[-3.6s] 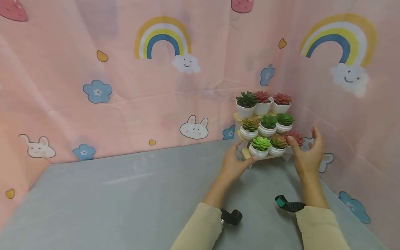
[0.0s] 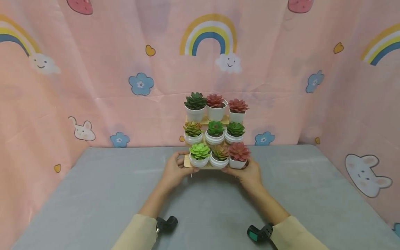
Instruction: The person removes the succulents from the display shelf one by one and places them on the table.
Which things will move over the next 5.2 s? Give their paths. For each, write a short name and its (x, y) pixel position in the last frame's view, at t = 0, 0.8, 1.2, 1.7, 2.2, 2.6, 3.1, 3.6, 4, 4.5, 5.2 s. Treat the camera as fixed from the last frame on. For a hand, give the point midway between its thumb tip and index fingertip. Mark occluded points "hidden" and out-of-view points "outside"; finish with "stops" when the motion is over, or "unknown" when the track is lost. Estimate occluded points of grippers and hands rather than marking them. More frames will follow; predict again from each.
lime green succulent in round white pot: (199, 155) (199, 156) (200, 155) (201, 154) (199, 155) (193, 155) (190, 155) (173, 147) (164, 137) (169, 139) (171, 141)
orange-brown succulent in ribbed white pot: (219, 156) (226, 151) (231, 151) (226, 150) stops
left hand: (200, 160) (198, 159) (199, 154) (205, 156) (203, 154) (202, 153) (199, 154) (182, 146) (173, 136) (178, 139) (181, 141)
right hand: (234, 161) (236, 160) (243, 160) (244, 161) (248, 158) (242, 160) stops

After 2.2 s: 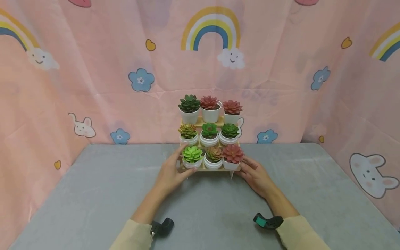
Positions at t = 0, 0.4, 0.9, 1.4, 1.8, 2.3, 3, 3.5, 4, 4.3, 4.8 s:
lime green succulent in round white pot: (193, 157) (187, 157) (184, 157) (167, 150) (159, 140) (165, 141) stops
left hand: (198, 156) (196, 154) (194, 156) (177, 148) (169, 138) (175, 141) (178, 142) (166, 131) (186, 137) (203, 148) (213, 155)

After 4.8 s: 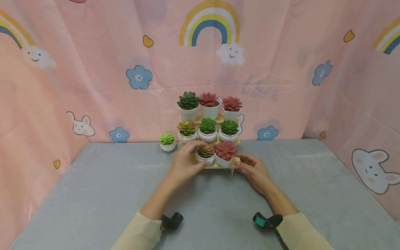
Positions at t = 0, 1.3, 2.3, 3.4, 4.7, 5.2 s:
orange-brown succulent in ribbed white pot: (206, 154) (206, 155) (205, 155) (188, 150) (149, 137) (148, 140)
left hand: (213, 153) (214, 157) (213, 158) (196, 153) (158, 139) (157, 140)

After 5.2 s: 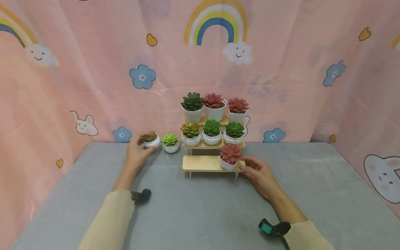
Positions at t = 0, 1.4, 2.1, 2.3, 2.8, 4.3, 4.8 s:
left hand: (160, 140) (165, 121) (217, 132) (228, 141) (240, 154) (241, 161) (238, 157)

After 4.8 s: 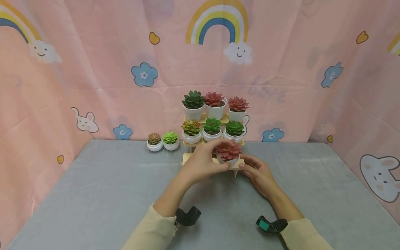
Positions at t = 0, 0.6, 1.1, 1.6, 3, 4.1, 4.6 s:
red succulent in angular white pot: (228, 153) (182, 126) (147, 118) (137, 128) (138, 142) stops
left hand: (237, 155) (191, 124) (158, 117) (150, 126) (150, 139) (184, 125) (201, 130)

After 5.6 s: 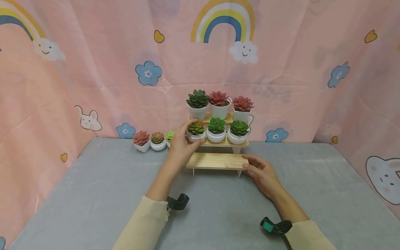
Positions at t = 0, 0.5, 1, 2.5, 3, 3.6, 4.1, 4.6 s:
yellow-green succulent in ribbed white pot: (196, 132) (195, 133) (179, 134) (175, 148) (176, 148) (178, 151) stops
left hand: (206, 129) (205, 131) (189, 133) (186, 149) (187, 149) (187, 153) stops

